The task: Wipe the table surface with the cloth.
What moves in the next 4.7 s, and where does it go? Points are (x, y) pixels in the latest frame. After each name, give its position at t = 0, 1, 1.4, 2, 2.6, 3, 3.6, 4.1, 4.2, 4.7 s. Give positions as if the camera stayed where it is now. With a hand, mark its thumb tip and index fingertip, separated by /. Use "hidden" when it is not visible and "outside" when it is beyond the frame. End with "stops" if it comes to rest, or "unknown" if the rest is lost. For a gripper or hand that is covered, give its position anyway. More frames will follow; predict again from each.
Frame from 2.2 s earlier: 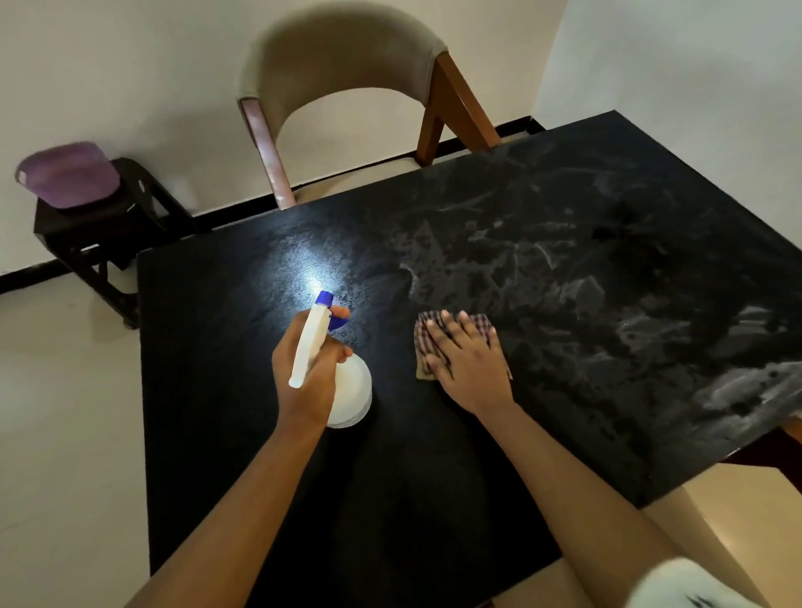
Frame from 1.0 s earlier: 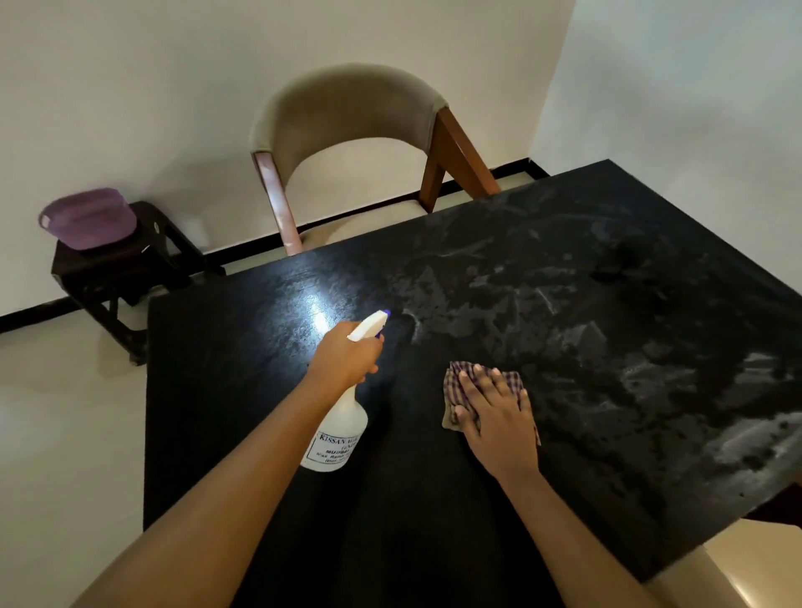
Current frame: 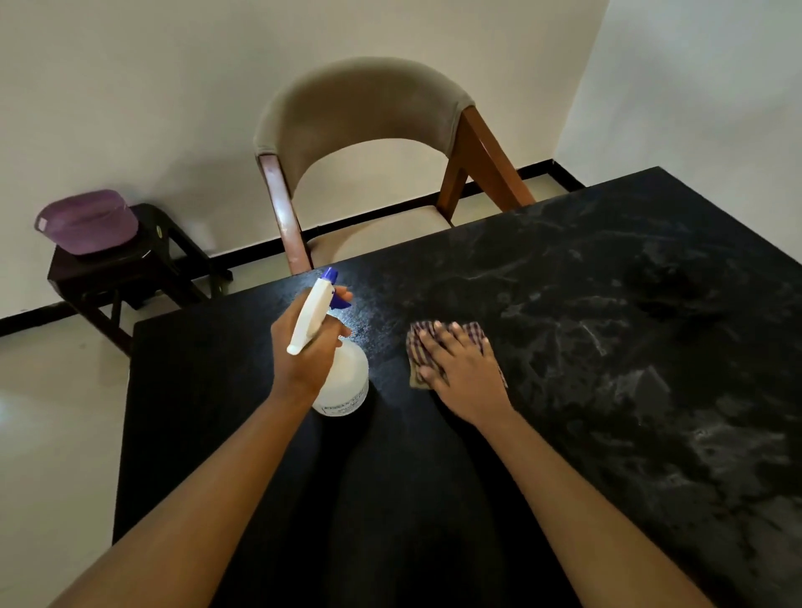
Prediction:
white spray bottle with blue nozzle: (332, 355) (330, 329) (338, 321) (337, 308) (302, 283) (315, 310) (392, 488) outside outside hidden
checkered cloth: (444, 350) (425, 347) (390, 271) (397, 265) (388, 296) (425, 330) (549, 489) outside outside outside
left hand: (334, 316)/(338, 287) (330, 299)/(325, 287) (339, 290)/(328, 281) (336, 285)/(327, 277) (299, 258)/(291, 249) (311, 291)/(314, 273) (390, 452)/(399, 421) outside outside outside
right hand: (426, 369)/(426, 335) (414, 359)/(411, 333) (372, 282)/(375, 262) (382, 274)/(384, 253) (376, 307)/(377, 287) (417, 343)/(415, 321) (541, 477)/(529, 460) outside outside outside

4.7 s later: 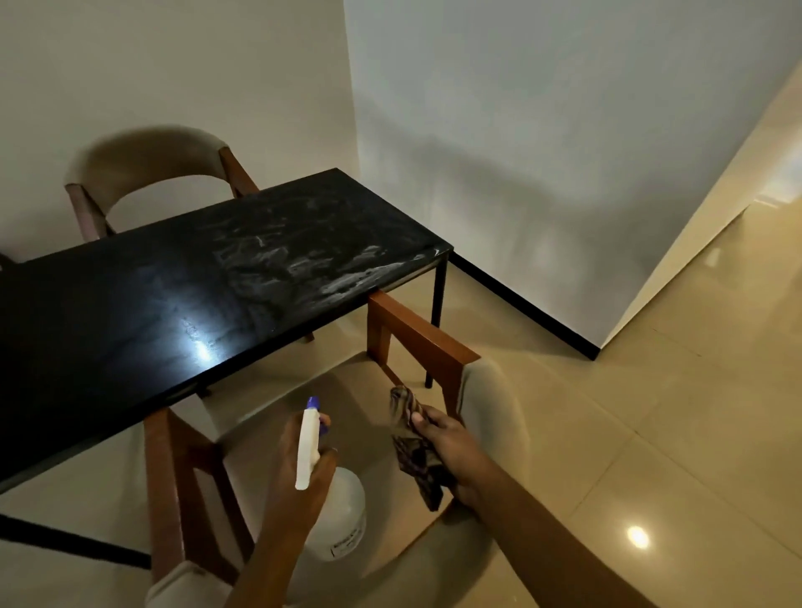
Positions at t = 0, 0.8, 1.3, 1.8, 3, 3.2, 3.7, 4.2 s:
white spray bottle with blue nozzle: (327, 489) (626, 487) (630, 363) (593, 331) (473, 354) (473, 359) (463, 353) (456, 311)
checkered cloth: (416, 448) (654, 468) (645, 301) (585, 256) (405, 339) (374, 303) (373, 318) (377, 325)
left hand: (338, 452)/(329, 420) (601, 437)/(619, 401) (603, 336)/(627, 317) (569, 306)/(570, 299) (449, 344)/(433, 362) (449, 355)/(439, 364) (445, 348)/(430, 364) (429, 319)/(425, 295)
right hand: (411, 417)/(403, 411) (645, 435)/(623, 436) (646, 279)/(628, 282) (580, 242)/(567, 245) (422, 344)/(398, 346) (380, 307)/(359, 299) (378, 318)/(353, 311) (385, 330)/(357, 328)

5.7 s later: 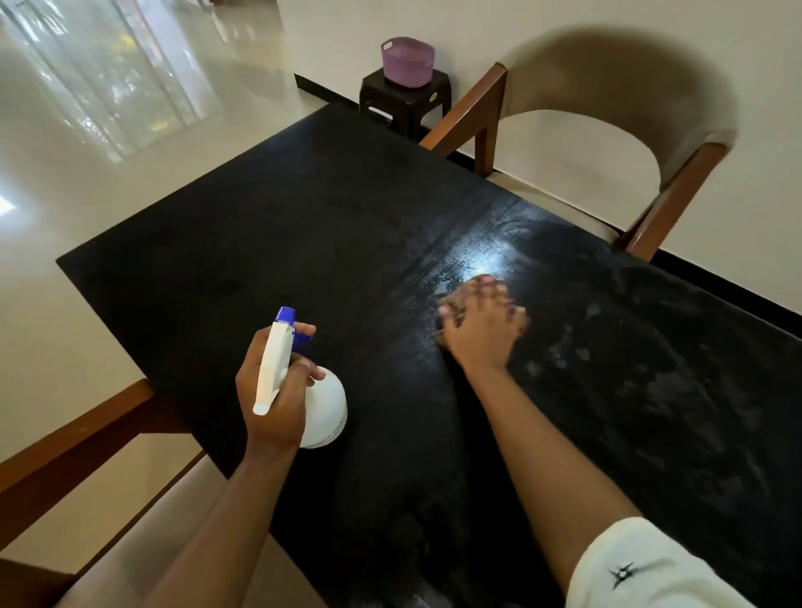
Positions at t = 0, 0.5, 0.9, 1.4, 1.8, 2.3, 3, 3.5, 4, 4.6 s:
white spray bottle with blue nozzle: (307, 389) (340, 354) (372, 318) (388, 305) (404, 296) (425, 280) (447, 278) (473, 233) (456, 232) (442, 232)
checkered cloth: (471, 308) (522, 296) (451, 288) (460, 277) (560, 275) (580, 266) (576, 289) (599, 214) (544, 209) (545, 239)
left hand: (304, 355)/(298, 320) (338, 324)/(342, 289) (370, 288)/(371, 253) (385, 280)/(389, 248) (402, 272)/(413, 236) (429, 256)/(428, 228) (486, 231)/(490, 224) (482, 203)/(479, 179) (467, 209)/(459, 201) (453, 206)/(443, 192)
right hand: (445, 309)/(472, 284) (503, 289)/(530, 272) (434, 291)/(446, 262) (441, 279)/(456, 253) (538, 261)/(567, 252) (559, 256)/(584, 240) (553, 279)/(580, 262) (574, 205)/(599, 194) (526, 202)/(542, 190) (528, 235)/(542, 218)

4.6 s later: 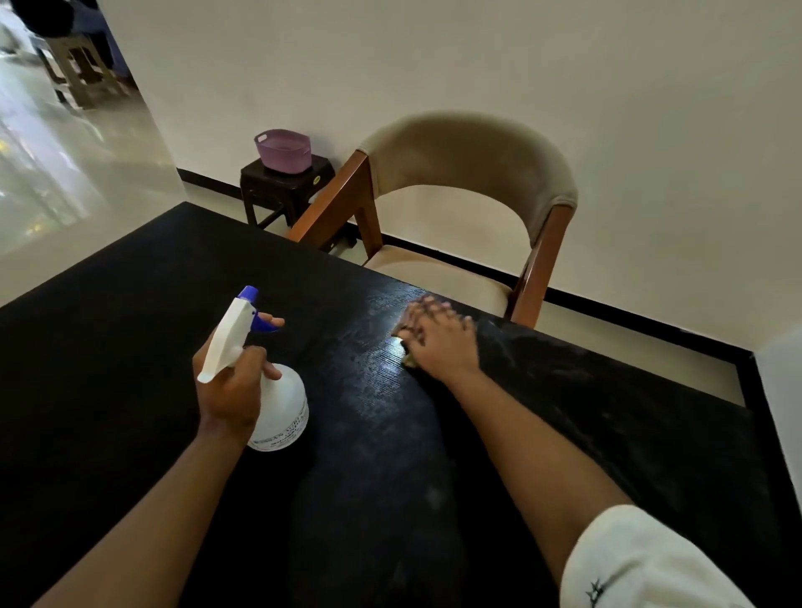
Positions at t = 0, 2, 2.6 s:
white spray bottle with blue nozzle: (263, 380) outside hidden
checkered cloth: (426, 328) (651, 541) outside
left hand: (265, 345)/(260, 319) outside outside
right hand: (404, 330)/(417, 303) (674, 500)/(655, 472) outside

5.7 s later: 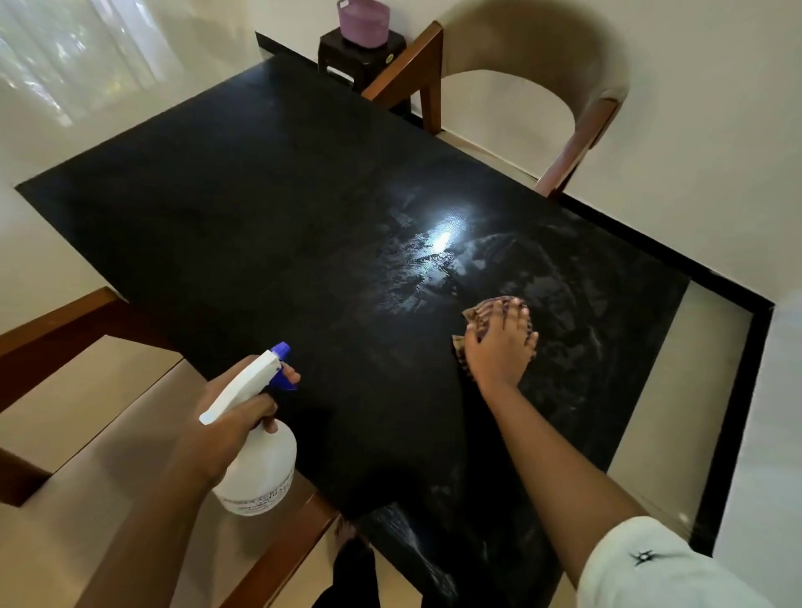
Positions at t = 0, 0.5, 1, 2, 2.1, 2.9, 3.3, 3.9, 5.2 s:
white spray bottle with blue nozzle: hidden hidden (311, 393) (357, 349) (365, 350) (427, 309) (460, 297) (475, 235) (489, 225)
checkered cloth: (494, 328) (499, 306) (417, 319) (523, 274) (478, 275) (610, 277) (609, 267) (603, 218) (528, 191)
right hand: (475, 329)/(500, 308) (489, 303)/(505, 281) (404, 323)/(409, 289) (511, 272)/(526, 254) (469, 275)/(479, 254) (623, 258)/(606, 255) (622, 245)/(620, 240) (593, 214)/(606, 203) (517, 191)/(525, 181)

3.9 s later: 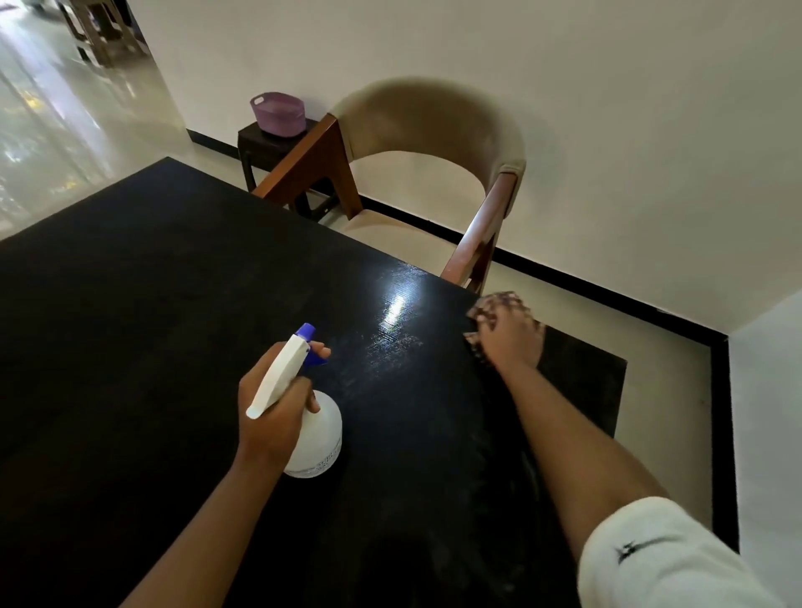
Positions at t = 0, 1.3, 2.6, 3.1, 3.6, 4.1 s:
white spray bottle with blue nozzle: (302, 409) (328, 386) (297, 376) (312, 374) (425, 483) (474, 518)
checkered cloth: (497, 321) (420, 299) (445, 314) (555, 322) (606, 407) (567, 375)
left hand: (310, 379)/(320, 346) (330, 359)/(335, 328) (292, 350)/(290, 330) (319, 343)/(327, 319) (457, 420)/(467, 415) (499, 433)/(510, 434)
right hand: (485, 320)/(497, 304) (406, 301)/(416, 288) (437, 320)/(442, 308) (571, 308)/(557, 300) (623, 392)/(602, 381) (559, 381)/(553, 358)

